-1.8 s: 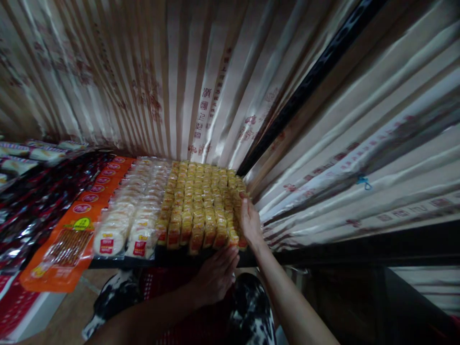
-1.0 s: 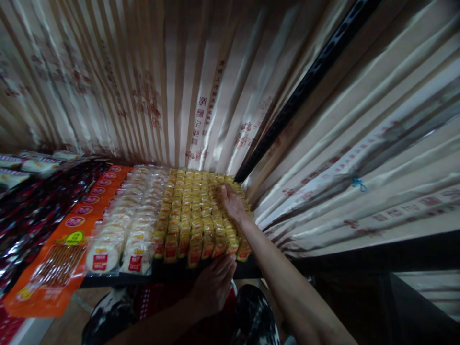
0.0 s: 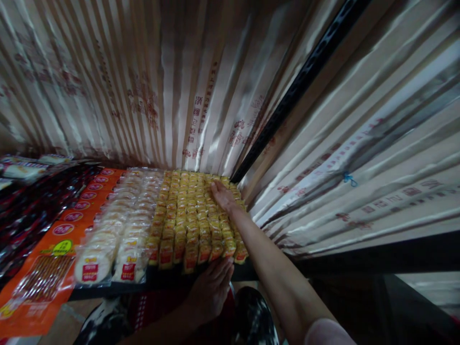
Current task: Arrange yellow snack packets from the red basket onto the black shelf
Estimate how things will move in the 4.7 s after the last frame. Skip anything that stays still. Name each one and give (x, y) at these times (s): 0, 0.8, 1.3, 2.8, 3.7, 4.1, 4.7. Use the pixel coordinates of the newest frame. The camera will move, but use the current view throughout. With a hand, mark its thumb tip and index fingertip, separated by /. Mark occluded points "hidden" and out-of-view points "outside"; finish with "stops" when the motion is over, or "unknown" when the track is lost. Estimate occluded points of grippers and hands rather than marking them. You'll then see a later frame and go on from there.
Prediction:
right hand: (213, 184)/(212, 183) (222, 178)/(221, 179) (216, 176)/(217, 178) (224, 183)/(225, 186) (226, 182)/(225, 187) (235, 186)/(233, 194) (230, 192)/(232, 197)

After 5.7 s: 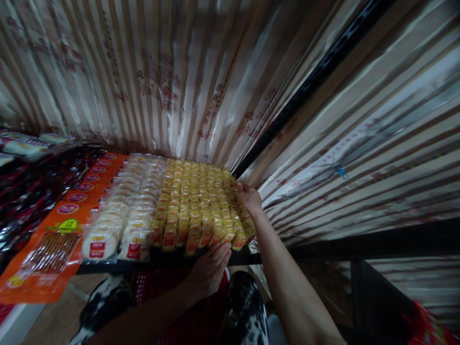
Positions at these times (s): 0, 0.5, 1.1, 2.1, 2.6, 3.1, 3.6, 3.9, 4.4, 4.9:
left hand: (221, 268)/(233, 253) (222, 267)/(232, 253) (222, 268)/(233, 253) (223, 269)/(232, 255) (224, 269)/(232, 255) (222, 270)/(232, 257) (223, 272)/(230, 260) (226, 272)/(231, 259) (233, 281)/(243, 268) (230, 270)/(237, 256)
right hand: (238, 183)/(235, 188) (238, 196)/(238, 205) (237, 194)/(235, 204) (241, 232)/(239, 222) (257, 238)/(261, 225) (256, 226)/(255, 220) (262, 215)/(250, 212) (260, 214)/(249, 209) stops

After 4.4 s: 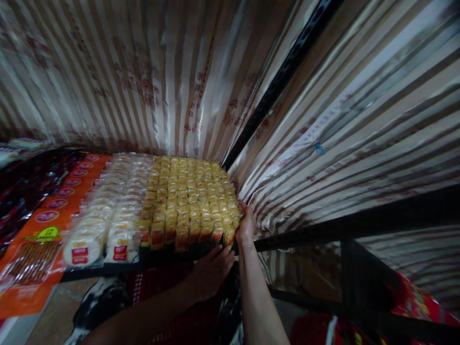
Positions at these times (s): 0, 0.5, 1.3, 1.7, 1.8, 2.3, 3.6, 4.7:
left hand: (225, 271)/(234, 259) (222, 261)/(229, 247) stops

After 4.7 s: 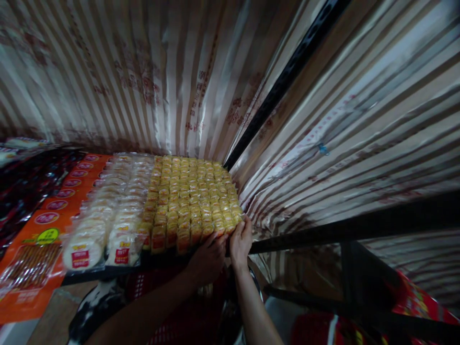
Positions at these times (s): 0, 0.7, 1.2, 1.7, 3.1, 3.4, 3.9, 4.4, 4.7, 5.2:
left hand: (225, 260)/(231, 247) (224, 259)/(230, 245) (225, 260)/(230, 246) (225, 260)/(230, 245) (224, 265)/(229, 251) (215, 274)/(216, 263) (177, 270)/(186, 253) (175, 267)/(187, 248) (175, 264)/(187, 246) (177, 262)/(188, 246)

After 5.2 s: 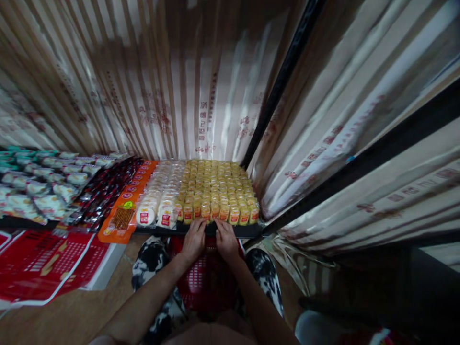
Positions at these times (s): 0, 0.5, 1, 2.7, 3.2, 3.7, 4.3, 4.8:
small bunch of yellow snack packets: hidden hidden hidden hidden hidden (213, 254) (232, 247) (234, 238)

